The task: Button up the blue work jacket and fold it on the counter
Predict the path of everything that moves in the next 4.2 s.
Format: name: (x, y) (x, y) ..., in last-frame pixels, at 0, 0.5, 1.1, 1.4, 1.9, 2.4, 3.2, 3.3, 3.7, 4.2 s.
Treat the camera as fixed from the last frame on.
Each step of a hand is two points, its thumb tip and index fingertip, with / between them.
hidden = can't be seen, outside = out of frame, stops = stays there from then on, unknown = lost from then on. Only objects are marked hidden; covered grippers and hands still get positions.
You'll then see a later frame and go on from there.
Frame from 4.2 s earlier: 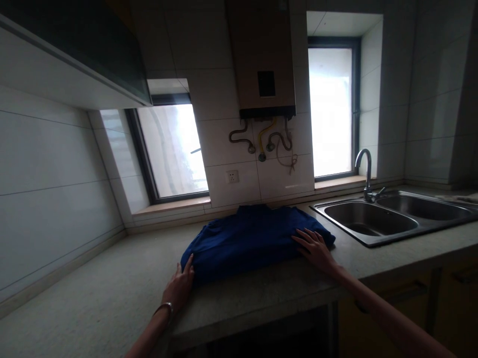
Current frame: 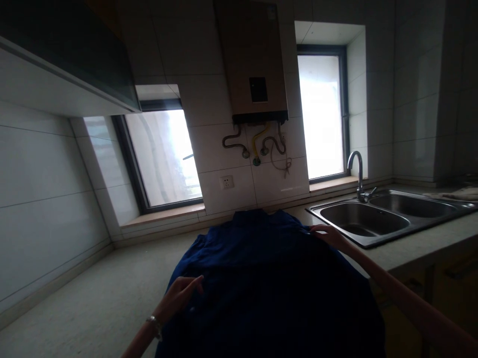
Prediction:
left hand: (203, 277)/(201, 296) (269, 275)/(265, 284) (297, 274)/(305, 268) (295, 271)/(298, 284) (295, 269)/(290, 280) (294, 268)/(293, 279) (296, 271)/(301, 271) (294, 270)/(300, 272) (294, 268)/(295, 278) (284, 259)/(287, 268)
right hand: (313, 233)/(311, 234) (319, 257)/(312, 255) (301, 278)/(309, 278) (298, 277)/(308, 288) (303, 279)/(307, 292) (301, 280)/(304, 291) (298, 277)/(303, 291) (297, 278)/(304, 293) (300, 283)/(302, 294) (298, 276)/(307, 292)

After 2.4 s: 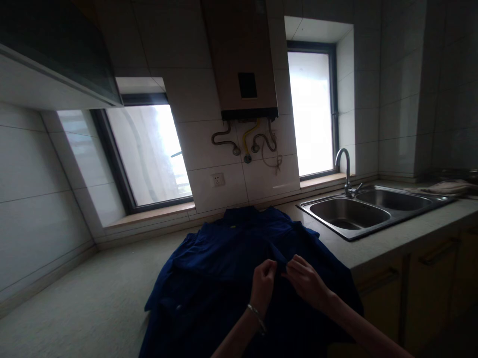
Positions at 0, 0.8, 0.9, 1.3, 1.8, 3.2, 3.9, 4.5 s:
left hand: (278, 262)/(278, 273) (280, 264)/(285, 264) (279, 264)/(285, 266) (278, 262)/(280, 272) (269, 254)/(272, 263) unknown
right hand: (285, 274)/(288, 283) (282, 270)/(288, 283) (282, 272)/(288, 285) (285, 276)/(286, 287) (282, 269)/(291, 284) (333, 271)/(330, 276) (285, 289)/(276, 299) (260, 271)/(259, 261)

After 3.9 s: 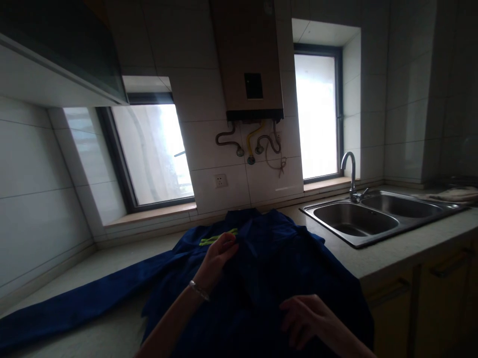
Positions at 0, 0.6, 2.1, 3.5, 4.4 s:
blue work jacket with yellow stripes: (250, 283) (249, 285) (246, 284) (250, 282) (247, 269)
left hand: (241, 247)/(236, 242) (258, 271)/(259, 257) (257, 295)/(275, 280) (241, 255)/(239, 256) (241, 243)/(245, 242)
right hand: (293, 302)/(282, 311) (266, 281)/(264, 268) (288, 319)/(287, 311) unknown

